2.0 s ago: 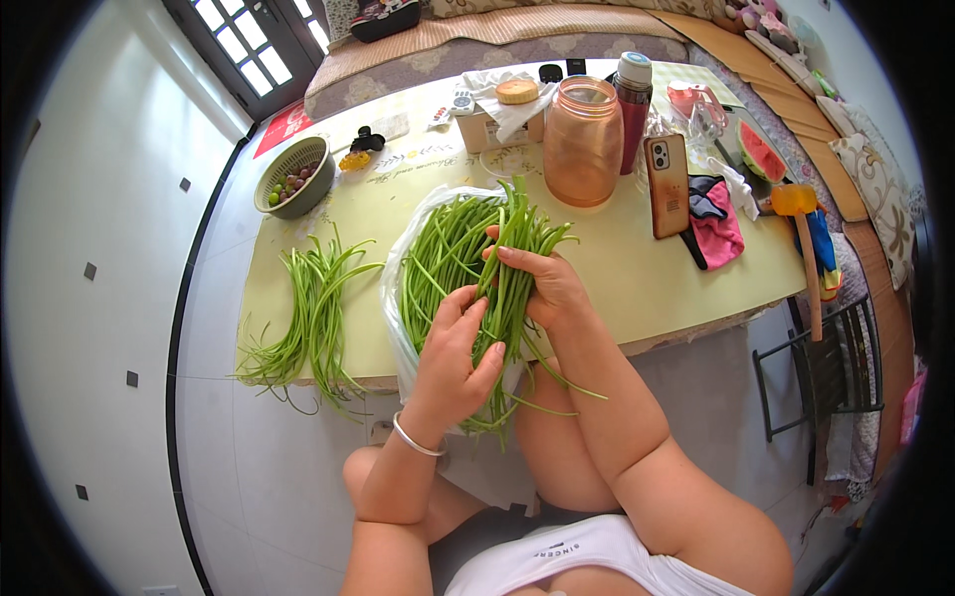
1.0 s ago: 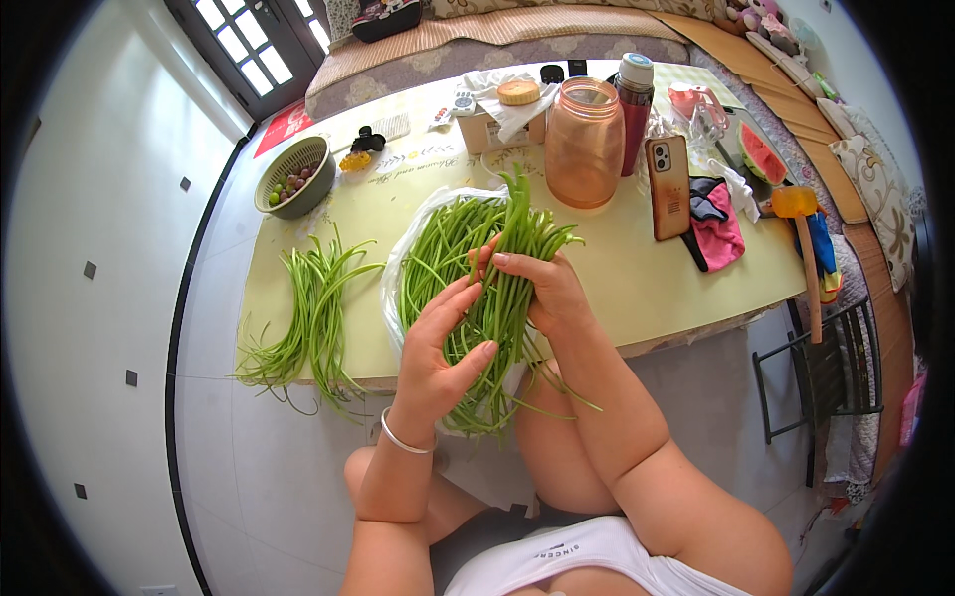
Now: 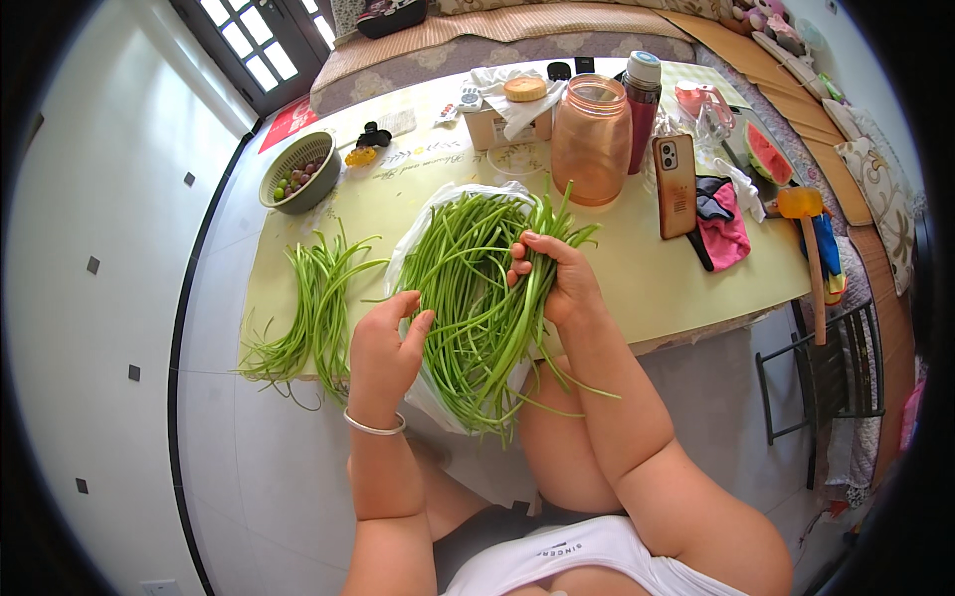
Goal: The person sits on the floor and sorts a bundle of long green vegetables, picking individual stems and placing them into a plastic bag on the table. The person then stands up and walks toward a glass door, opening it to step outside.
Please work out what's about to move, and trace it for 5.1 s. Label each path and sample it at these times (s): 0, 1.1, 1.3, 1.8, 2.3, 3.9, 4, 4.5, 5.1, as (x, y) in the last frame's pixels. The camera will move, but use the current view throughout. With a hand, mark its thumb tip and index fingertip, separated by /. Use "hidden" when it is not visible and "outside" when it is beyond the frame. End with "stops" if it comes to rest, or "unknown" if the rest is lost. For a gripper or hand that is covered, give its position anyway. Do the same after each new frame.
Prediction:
left hand: (424, 311)/(413, 292) (530, 348)/(486, 291) (529, 350)/(487, 286) (407, 305)/(393, 296) (436, 316)/(431, 311) (436, 298)/(432, 284) (438, 299)/(434, 284) (483, 320)/(488, 297) (458, 298)/(454, 281)
right hand: (530, 234)/(524, 236) (516, 246)/(501, 235) (523, 242)/(514, 228) (546, 226)/(539, 227) (530, 238)/(517, 237) stops

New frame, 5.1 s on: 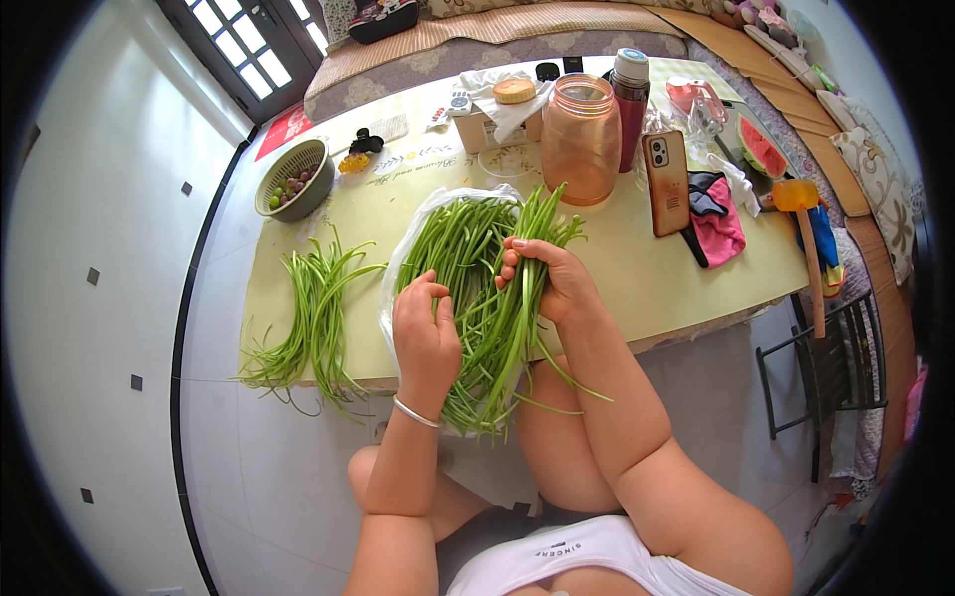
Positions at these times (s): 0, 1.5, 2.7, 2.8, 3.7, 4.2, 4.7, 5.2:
left hand: (450, 303)/(447, 285) (465, 316)/(454, 289) (488, 329)/(487, 290) (486, 327)/(484, 290) (483, 321)/(469, 279) (463, 309)/(453, 288) (465, 311)/(448, 287) (497, 335)/(492, 309)
right hand: (519, 239)/(506, 241) (509, 248)/(501, 239) (497, 260)/(488, 243) (503, 257)/(493, 242) (504, 255)/(493, 248) stops

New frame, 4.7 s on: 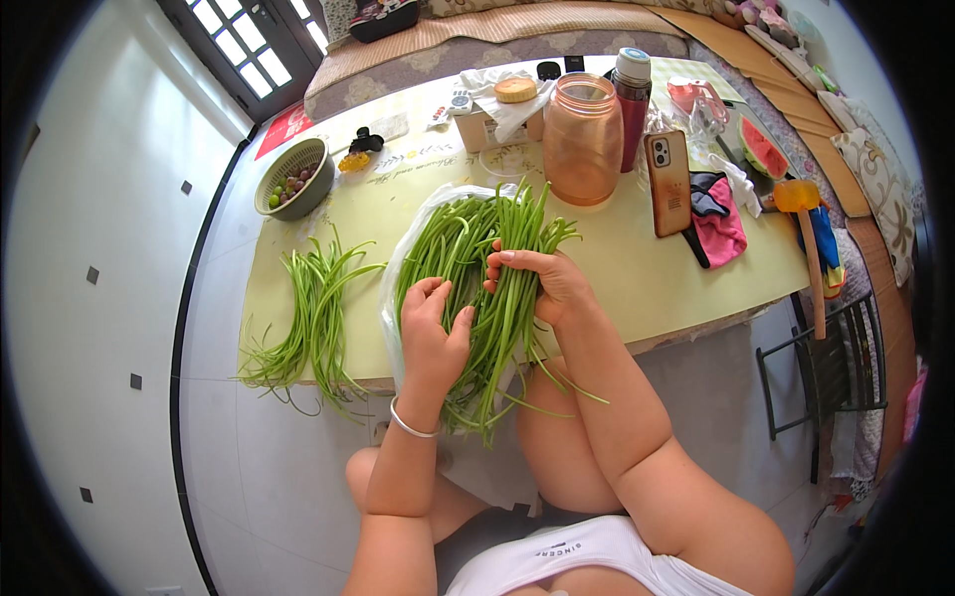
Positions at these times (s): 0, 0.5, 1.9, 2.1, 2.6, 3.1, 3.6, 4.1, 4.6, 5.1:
left hand: (466, 311)/(449, 286) (498, 335)/(493, 309) (444, 304)/(432, 300) (444, 307)/(437, 304) (442, 297)/(436, 296) (455, 299)/(454, 282) (449, 307)/(435, 278) (461, 313)/(458, 281) (486, 326)/(488, 313) (472, 322)/(469, 311)

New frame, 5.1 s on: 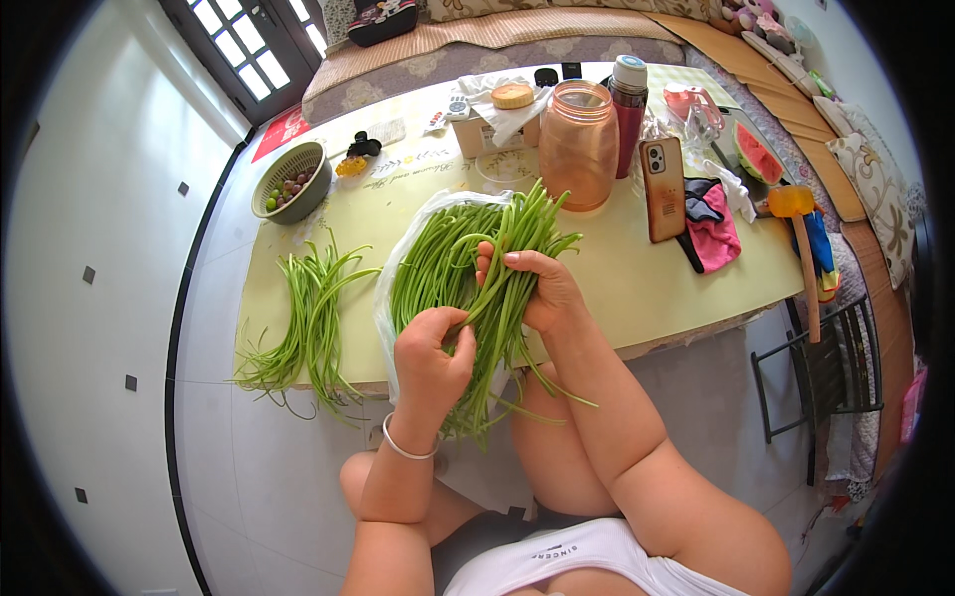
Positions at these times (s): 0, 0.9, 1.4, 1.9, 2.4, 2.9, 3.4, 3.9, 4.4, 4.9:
large bunch of long green stems: (509, 288) (490, 293) (417, 296) (300, 294) (193, 274) (284, 301) (298, 312) (311, 312) stops
left hand: (467, 327)/(465, 315) (520, 353)/(458, 277) (451, 328)/(443, 311) (313, 289)/(311, 270) (208, 243)/(204, 246) (293, 294)/(275, 297) (308, 294)/(285, 286) (431, 286)/(422, 272) (416, 287)/(402, 281) (426, 295)/(417, 286)
right hand: (509, 257)/(487, 242) (484, 293)/(466, 246) (506, 259)/(464, 234) (432, 357)/(415, 340) (437, 362)/(423, 345) (440, 334)/(434, 325) (442, 313)/(434, 307) (478, 260)/(468, 255) (460, 279)/(448, 272) (458, 283)/(448, 278)

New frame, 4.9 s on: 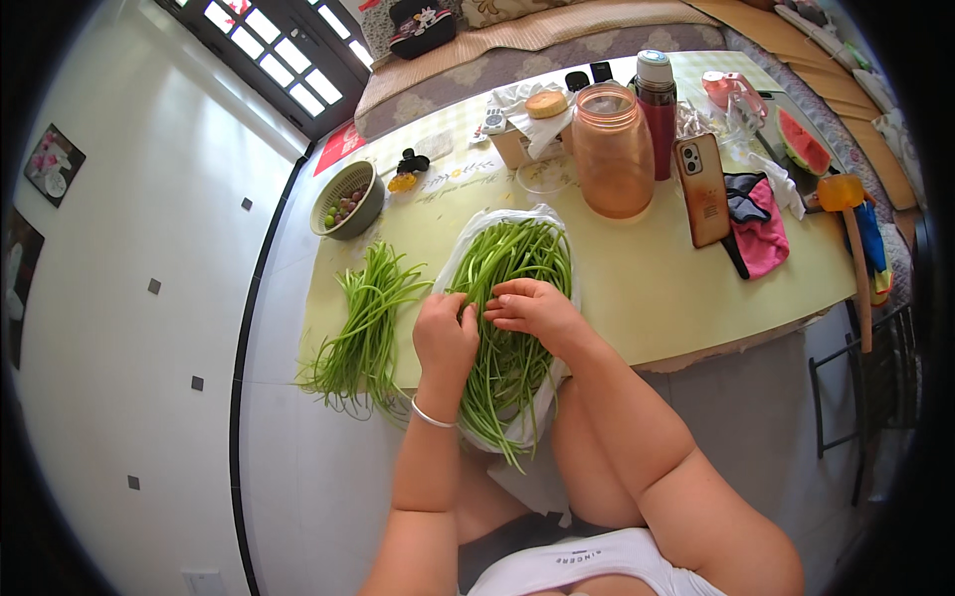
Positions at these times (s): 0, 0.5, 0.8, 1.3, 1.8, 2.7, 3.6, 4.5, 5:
small bunch of long green stems: hidden (500, 295) (500, 298) (495, 295) (512, 307) stops
left hand: (471, 307)/(462, 299) (486, 316)/(481, 303) (483, 320)/(482, 311) (477, 316)/(475, 309) (479, 318)/(470, 311) (478, 336)/(473, 334) (469, 320)/(468, 304) (492, 312)/(469, 296) (494, 311)/(463, 290)
right hand: (500, 295)/(492, 290) (512, 276)/(501, 277) (516, 271)/(498, 271) (514, 269)/(492, 267) (540, 262)/(522, 271) (536, 267)/(513, 266) (541, 261)/(525, 259) stops

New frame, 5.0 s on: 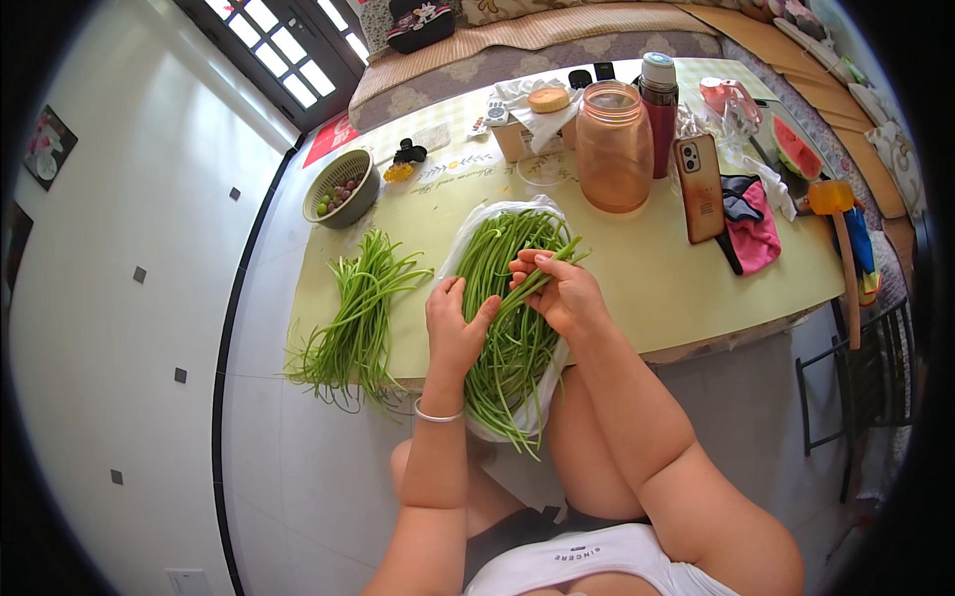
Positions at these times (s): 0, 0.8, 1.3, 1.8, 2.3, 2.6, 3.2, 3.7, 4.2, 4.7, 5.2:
small bunch of long green stems: (518, 294) (515, 292) (512, 290) (525, 298) (523, 300) (524, 299) (520, 294) (521, 293) (523, 293) (525, 292) (536, 285)
left hand: (493, 301)/(460, 280) (473, 304)/(465, 294) (490, 307)/(486, 302) (482, 308)/(472, 297) (475, 308)/(464, 304) (470, 309)/(462, 304) (477, 303)/(474, 295) (473, 299)/(470, 292) (496, 302)/(493, 294) (469, 298)/(460, 291) (472, 301)/(467, 300)

